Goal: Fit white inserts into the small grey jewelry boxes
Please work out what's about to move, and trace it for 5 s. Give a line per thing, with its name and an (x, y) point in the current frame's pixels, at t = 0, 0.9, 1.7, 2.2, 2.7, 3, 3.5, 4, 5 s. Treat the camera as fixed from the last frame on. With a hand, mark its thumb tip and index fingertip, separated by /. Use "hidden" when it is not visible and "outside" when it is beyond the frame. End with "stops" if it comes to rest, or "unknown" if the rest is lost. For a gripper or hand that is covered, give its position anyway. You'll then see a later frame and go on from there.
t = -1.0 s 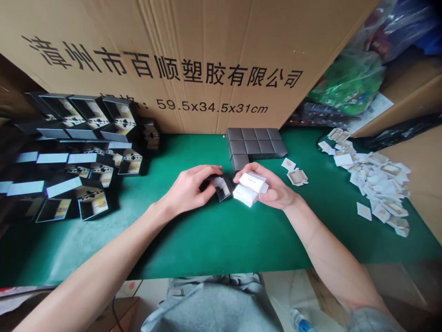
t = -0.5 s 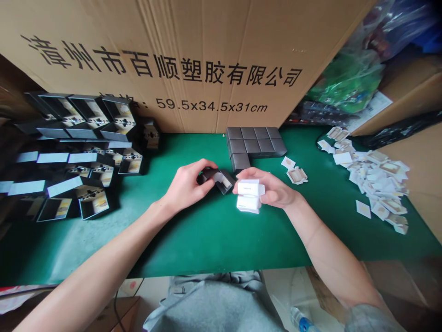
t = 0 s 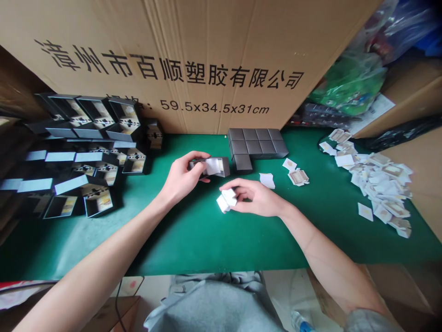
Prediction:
small grey hinged jewelry box: (213, 168) (213, 164) (213, 158) (217, 159) (220, 158) (219, 158) (216, 155) (213, 154) (220, 159)
white jewelry box insert: (227, 200) (223, 193) (220, 166) (216, 167) (217, 165) (216, 165) (214, 160) (215, 161) (221, 167)
left hand: (207, 164)/(211, 159) (201, 150)/(210, 153) (204, 152)/(209, 150) (207, 156)/(210, 149) (208, 157)/(213, 148) (208, 156)/(214, 148) (207, 157)/(209, 150) (209, 166)/(211, 155) (216, 168)/(216, 146)
right hand: (231, 207)/(221, 190) (227, 201)/(221, 189) (222, 176)/(220, 163) (218, 176)/(214, 164) (216, 174)/(217, 163) (215, 175)/(218, 163) (220, 172)/(217, 163) (226, 170)/(219, 166) (217, 171)/(224, 159)

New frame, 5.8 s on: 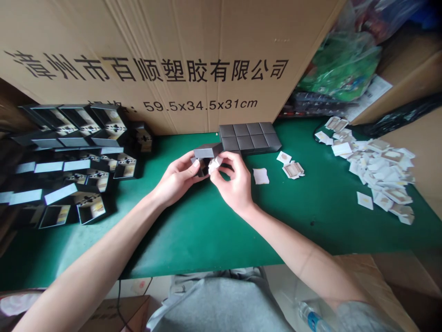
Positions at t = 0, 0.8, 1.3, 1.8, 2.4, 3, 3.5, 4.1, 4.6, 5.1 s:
white jewelry box insert: (213, 167) (211, 167) (211, 167) (211, 167) (211, 170) (209, 173) (207, 175) (208, 174) (207, 175) (212, 171)
left hand: (202, 162)/(209, 150) (203, 163)/(208, 151) (204, 165)/(208, 150) (204, 166)/(208, 150) (205, 165)/(212, 157) (201, 167)/(211, 154) (199, 167)/(212, 158) (202, 167)/(210, 156) (204, 172)/(212, 157) (199, 161)/(207, 153)
right hand: (213, 169)/(218, 158) (211, 169)/(218, 158) (210, 170)/(217, 160) (209, 171)/(210, 166) (206, 174)/(207, 165) (201, 178)/(210, 176) (201, 190)/(200, 168) (203, 187)/(202, 167) (202, 186)/(201, 169) (206, 179)/(208, 164)

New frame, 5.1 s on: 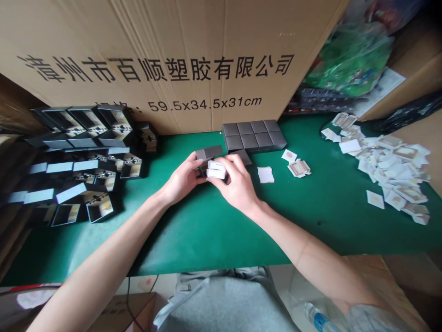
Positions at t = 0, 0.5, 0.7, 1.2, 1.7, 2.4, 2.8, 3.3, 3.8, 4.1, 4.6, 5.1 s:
left hand: (203, 160)/(211, 152) (207, 162)/(214, 153) (207, 161)/(213, 154) (209, 163)/(216, 156) (210, 162)/(219, 158) (213, 169)/(217, 157) (208, 163)/(213, 157) (209, 164)/(214, 150) (210, 169)/(214, 150) (214, 183)/(218, 154) (208, 181)/(216, 153) (210, 181)/(219, 155)

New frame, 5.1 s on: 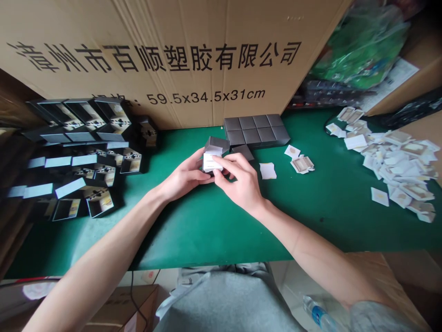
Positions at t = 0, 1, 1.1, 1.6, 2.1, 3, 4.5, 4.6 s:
small grey hinged jewelry box: (215, 152) (212, 154) (212, 154) (211, 154) (212, 155) (213, 157) (214, 162) (214, 162)
white jewelry box insert: (212, 161) (209, 161) (209, 161) (208, 161) (209, 161) (209, 162) (210, 171) (210, 171)
left hand: (211, 177)/(220, 150) (206, 174)/(217, 151) (206, 174)/(217, 152) (214, 169)/(218, 150) (215, 168)/(219, 149) (213, 166)/(217, 147) (209, 159)/(217, 149) (209, 160)/(217, 150)
right hand: (219, 170)/(211, 159) (219, 172)/(207, 164) (220, 172)/(207, 164) (220, 172)/(209, 166) (220, 172)/(210, 166) (216, 171)/(212, 159) (218, 163)/(228, 150) (218, 162)/(228, 151)

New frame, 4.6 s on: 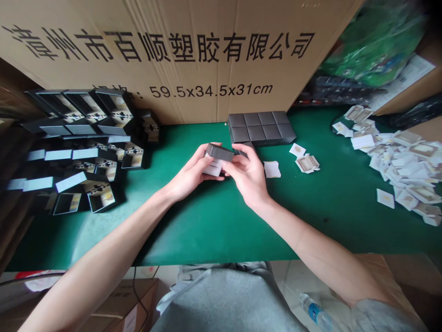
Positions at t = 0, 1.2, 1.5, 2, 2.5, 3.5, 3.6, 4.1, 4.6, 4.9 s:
small grey hinged jewelry box: (218, 159) (213, 153) (213, 154) (208, 157) (210, 159) (208, 160) (209, 161) (210, 162) (212, 161) (213, 160)
left hand: (213, 156)/(221, 146) (210, 150)/(215, 149) (210, 150)/(217, 147) (211, 152)/(218, 152) (214, 156)/(219, 156) (219, 162)/(218, 164) (220, 163)/(218, 163) (222, 165)/(219, 165) (216, 158)/(220, 160) (218, 158)/(221, 159)
right hand: (222, 159)/(232, 147) (213, 171)/(216, 157) (220, 162)/(217, 156) (215, 168)/(213, 159) (218, 164)/(224, 163) (216, 169)/(220, 161) stops

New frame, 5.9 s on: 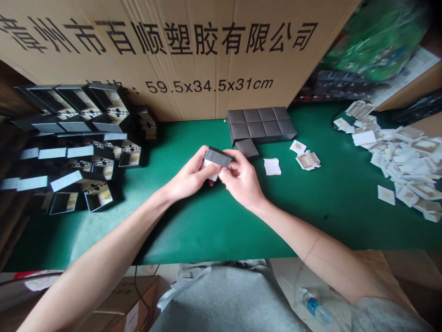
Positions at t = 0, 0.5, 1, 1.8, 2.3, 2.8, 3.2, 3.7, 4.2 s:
small grey hinged jewelry box: (216, 162) (216, 159) (214, 157) (210, 150) (212, 150) (212, 149) (215, 149) stops
white jewelry box insert: (213, 171) (213, 167) (214, 163) (213, 157) (215, 156) (216, 155) (218, 156) (218, 155) (219, 159)
left hand: (223, 165)/(217, 164) (213, 155)/(221, 157) (214, 154)/(219, 149) (206, 148)/(218, 142) (219, 163)/(221, 149) (220, 162)/(223, 150) (220, 157)/(223, 151) (222, 161)/(221, 151) (219, 156)/(223, 154)
right hand: (220, 170)/(220, 156) (222, 166)/(221, 152) (222, 163)/(222, 150) (214, 165)/(216, 156) (219, 158)/(218, 156) (222, 157)/(219, 156) (226, 153)/(223, 156) (220, 158)/(221, 146) (223, 155)/(220, 150)

